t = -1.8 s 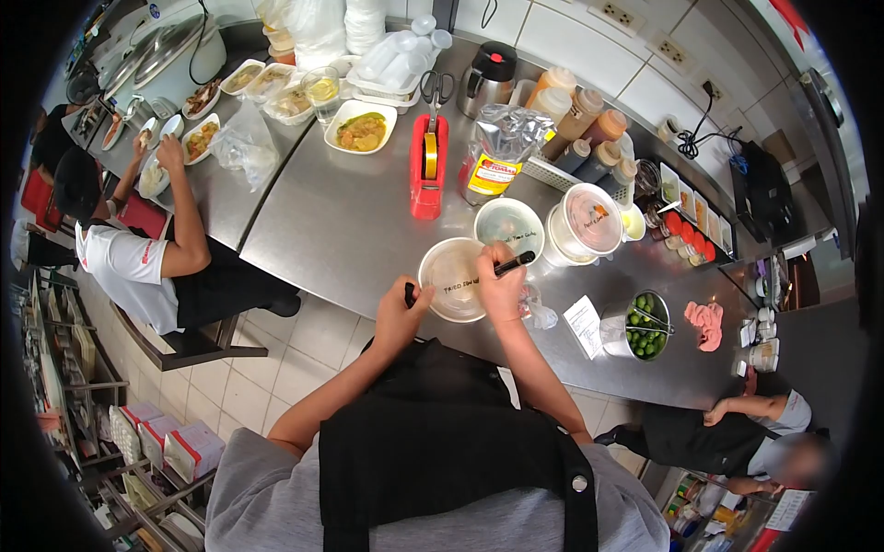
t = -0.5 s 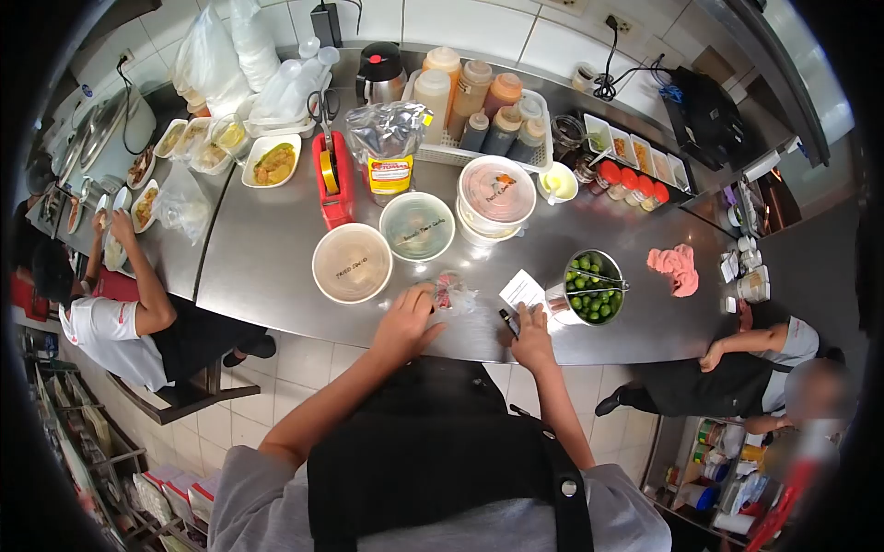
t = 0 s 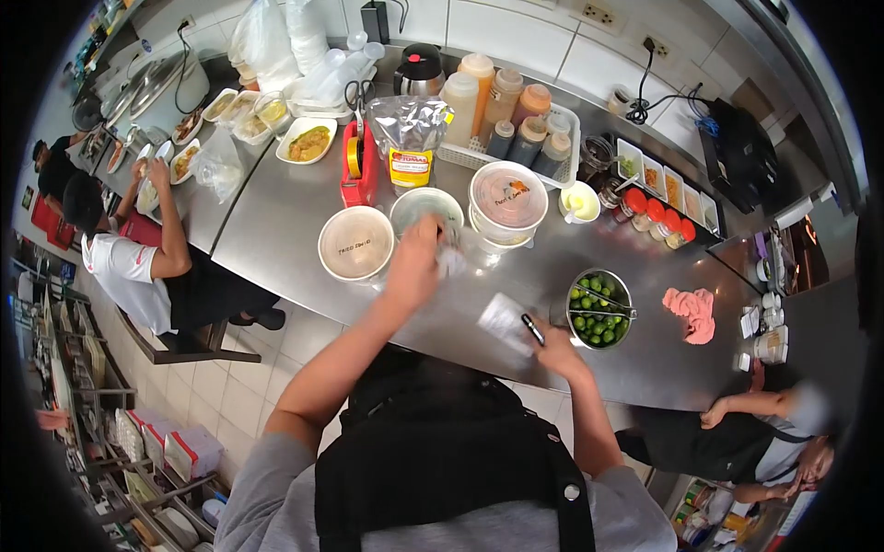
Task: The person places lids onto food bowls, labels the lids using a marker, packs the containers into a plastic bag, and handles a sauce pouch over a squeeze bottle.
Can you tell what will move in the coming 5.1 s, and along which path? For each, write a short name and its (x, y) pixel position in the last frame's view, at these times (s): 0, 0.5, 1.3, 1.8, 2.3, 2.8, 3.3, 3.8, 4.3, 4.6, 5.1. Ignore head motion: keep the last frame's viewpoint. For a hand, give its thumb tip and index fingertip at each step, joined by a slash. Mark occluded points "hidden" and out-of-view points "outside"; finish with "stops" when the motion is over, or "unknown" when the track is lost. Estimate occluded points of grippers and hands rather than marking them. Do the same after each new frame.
black marker: (533, 330) (471, 308) (493, 310) (486, 311) (480, 323) (490, 311) (481, 331) (471, 331) (491, 314) (496, 308) (477, 331)
small clear bag of condiments: (447, 254) (429, 205) stops
white paper order slip: (506, 322) (442, 301) (436, 289) (438, 288) (440, 288) (439, 291) stops
left hand: (447, 252)/(437, 229) (421, 277)/(414, 267) (443, 321)/(425, 310) (448, 323)/(430, 308) (451, 325)/(432, 308) unknown
right hand: (536, 347)/(530, 319) (477, 322)/(463, 300) (473, 294)/(470, 298) (472, 303)/(468, 298) (460, 318)/(462, 314) (472, 301)/(471, 295) (464, 317)/(459, 309) (451, 325)/(456, 321) (473, 306)/(471, 306) (480, 302)/(477, 295) (454, 330)/(459, 327)

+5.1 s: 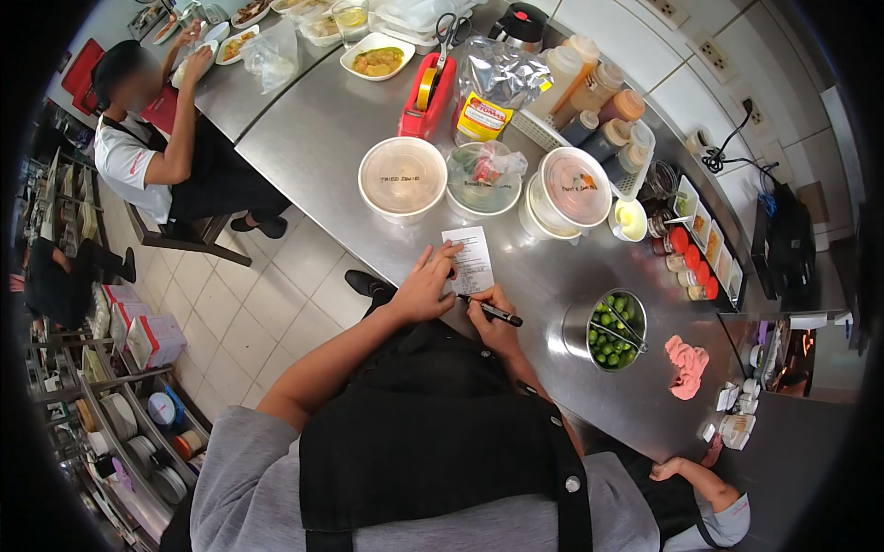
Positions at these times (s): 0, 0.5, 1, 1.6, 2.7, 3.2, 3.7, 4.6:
black marker: (495, 310) (505, 306) (522, 292) (486, 293) (527, 279) (505, 286) (545, 289) (531, 283)
left hand: (450, 294)/(451, 275) (450, 293)/(451, 274) (455, 288)/(450, 269) (458, 290)/(449, 269) (453, 284)/(442, 269) (458, 280)/(460, 271) (459, 270)/(462, 249) (457, 274)/(463, 233)
right hand: (472, 302)/(477, 301) (482, 295)/(485, 294) (508, 279)/(509, 272) (466, 284)/(471, 279) (516, 264)/(510, 260) (491, 258)/(479, 269) (543, 256)/(527, 269) (492, 280)/(499, 262)

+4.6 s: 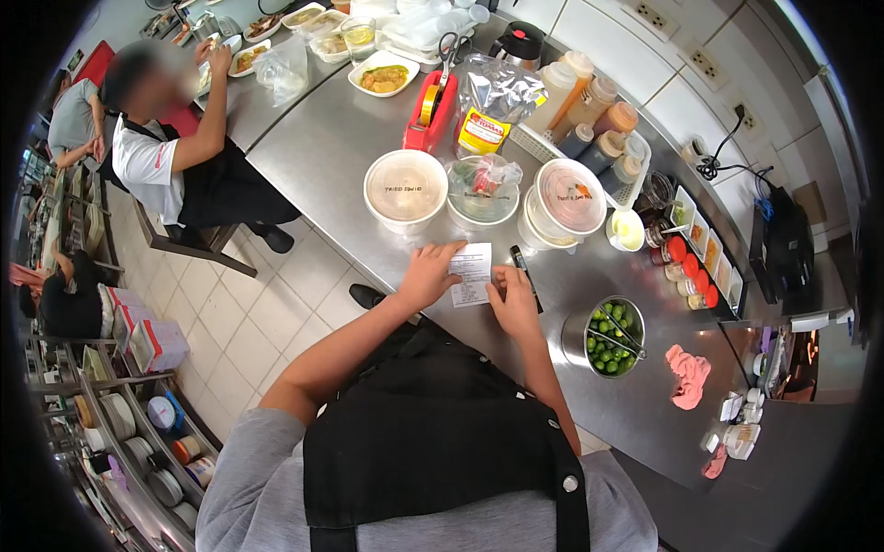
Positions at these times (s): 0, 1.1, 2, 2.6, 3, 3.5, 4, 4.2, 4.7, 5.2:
small clear bag of condiments: (493, 177) (493, 177) (493, 177) (493, 177) (493, 177) (491, 171) (506, 191) (505, 205) (499, 177) (498, 182)
white paper order slip: (471, 273) (476, 265) (479, 264) (504, 255) (578, 198) stops
left hand: (458, 281)/(464, 242) (457, 268)/(457, 226) (459, 265)/(451, 221) (459, 271)/(452, 241) (457, 278)/(446, 290) (453, 287)/(441, 297) (459, 243)/(452, 221) (464, 225)/(455, 194) (439, 355)/(463, 340) (393, 347)/(403, 344)
right hand: (491, 287)/(499, 270) (496, 277)/(500, 276) (501, 272)/(499, 269) (532, 265)/(525, 262) (604, 216)/(604, 206) (482, 186)/(499, 150) (516, 205)/(490, 167) (509, 214)/(483, 173) (505, 183)/(495, 157) (501, 280)/(495, 256)

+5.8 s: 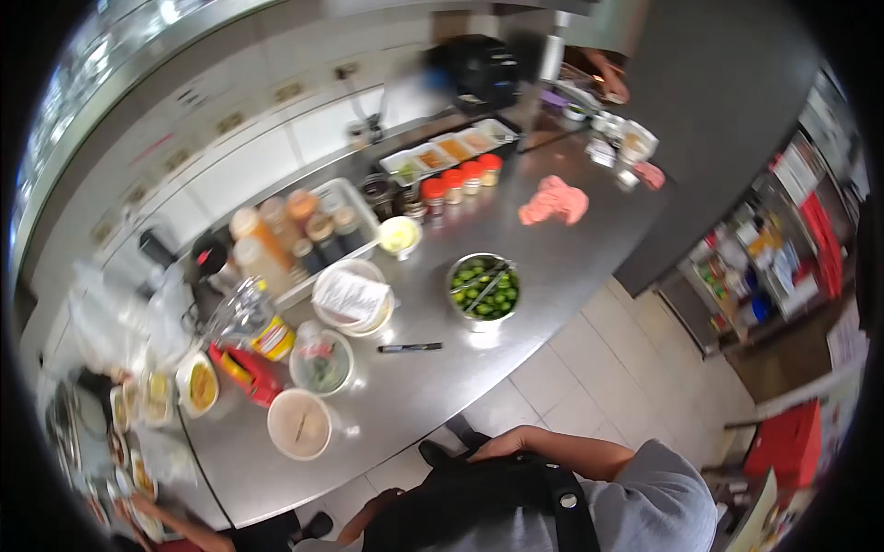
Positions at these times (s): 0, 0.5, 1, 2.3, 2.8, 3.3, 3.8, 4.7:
red carrier bag: hidden hidden hidden (821, 212) (814, 198) (818, 201) (813, 217) (690, 371)
left hand: (409, 480)/(404, 479) (449, 447)/(442, 447) (544, 396)/(534, 394) (665, 307)/(656, 309) (677, 327)/(669, 329) (686, 321)/(680, 320) (742, 303)/(737, 313) (695, 356)/(679, 359)
right hand: (467, 463)/(463, 468) (535, 454)/(536, 453) (644, 428)/(639, 432) (814, 198)/(814, 197) (815, 192)/(814, 193) (823, 206)/(820, 201) (823, 239)/(822, 235) (706, 362)/(700, 368)

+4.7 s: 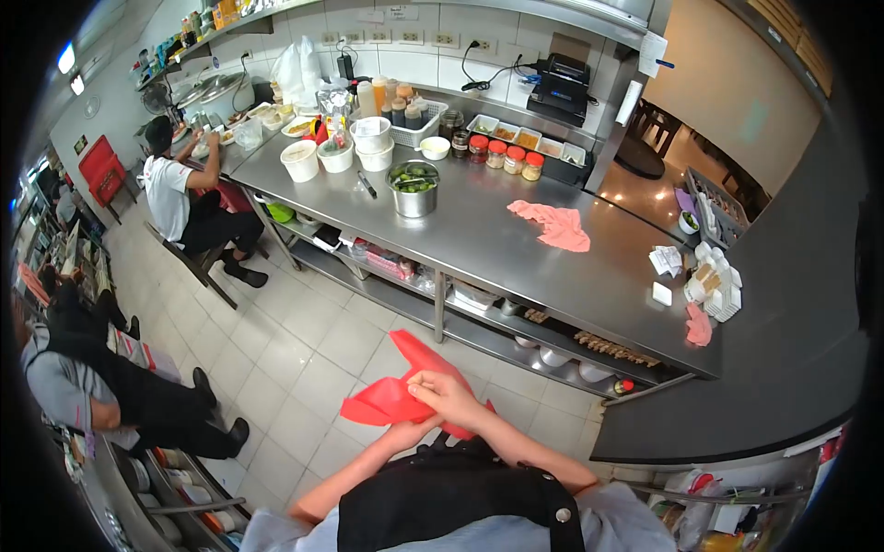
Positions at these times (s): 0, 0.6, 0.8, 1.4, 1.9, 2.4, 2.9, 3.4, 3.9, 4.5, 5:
red carrier bag: (407, 391) (367, 330) (374, 298) (397, 258) (404, 252) (340, 219) (290, 219) (262, 259) (280, 193) (272, 173) (298, 177)
steel pot of green citrus with tongs: (413, 186) (412, 182) (420, 189) (622, 270) (652, 219) (647, 223) (647, 223) (647, 223) (647, 223) (647, 223) hidden
left hand: (445, 417)/(440, 401) (367, 327)/(358, 325) (377, 302)/(365, 299) (407, 263)/(405, 261) (413, 249)/(409, 254) (296, 216)/(314, 205) (283, 223)/(287, 216) (209, 261)/(207, 261) (253, 200)/(250, 193) (217, 196)/(221, 196) (236, 217)/(234, 213)
right hand: (412, 389)/(406, 389) (416, 192)/(409, 205) (428, 199)/(421, 207) (616, 281)/(605, 282) (619, 226)/(614, 232) (488, 199)/(494, 177) (324, 235)/(326, 225) (310, 239)/(311, 224) (290, 197)/(293, 195) (299, 170)/(296, 176) (332, 150)/(330, 149)

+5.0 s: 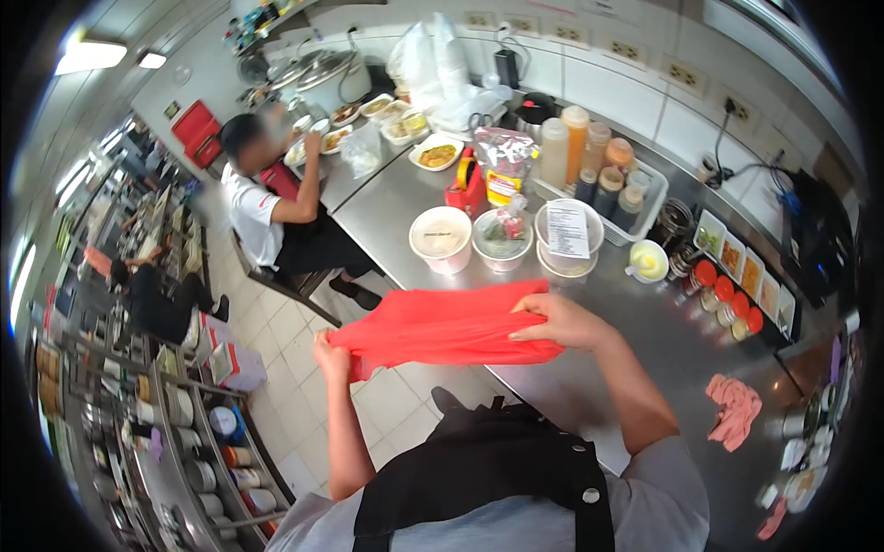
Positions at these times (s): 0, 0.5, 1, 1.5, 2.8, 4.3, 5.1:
white paper order slip: (568, 228) (568, 228) (568, 228) (568, 228) (568, 228) (568, 228) (642, 237)
red carrier bag: (445, 327) (475, 317) (492, 331) (463, 331) (412, 390) (483, 326) (526, 310)
stack of two lidded white food bowls: (568, 240) (568, 240) (568, 240) (568, 240) (568, 240) (568, 240) (627, 245)
left hand: (340, 344)/(336, 337) (422, 319)/(422, 305) (408, 328)/(398, 308) (372, 287)/(373, 291) (354, 347)/(354, 334) (405, 344)/(406, 346) (492, 341)/(481, 304)
right hand: (518, 330)/(512, 312) (511, 254)/(527, 225) (476, 367)/(479, 371) (476, 392)/(466, 372) (490, 435)/(470, 398) (585, 256)/(585, 258) (657, 268)/(644, 266)

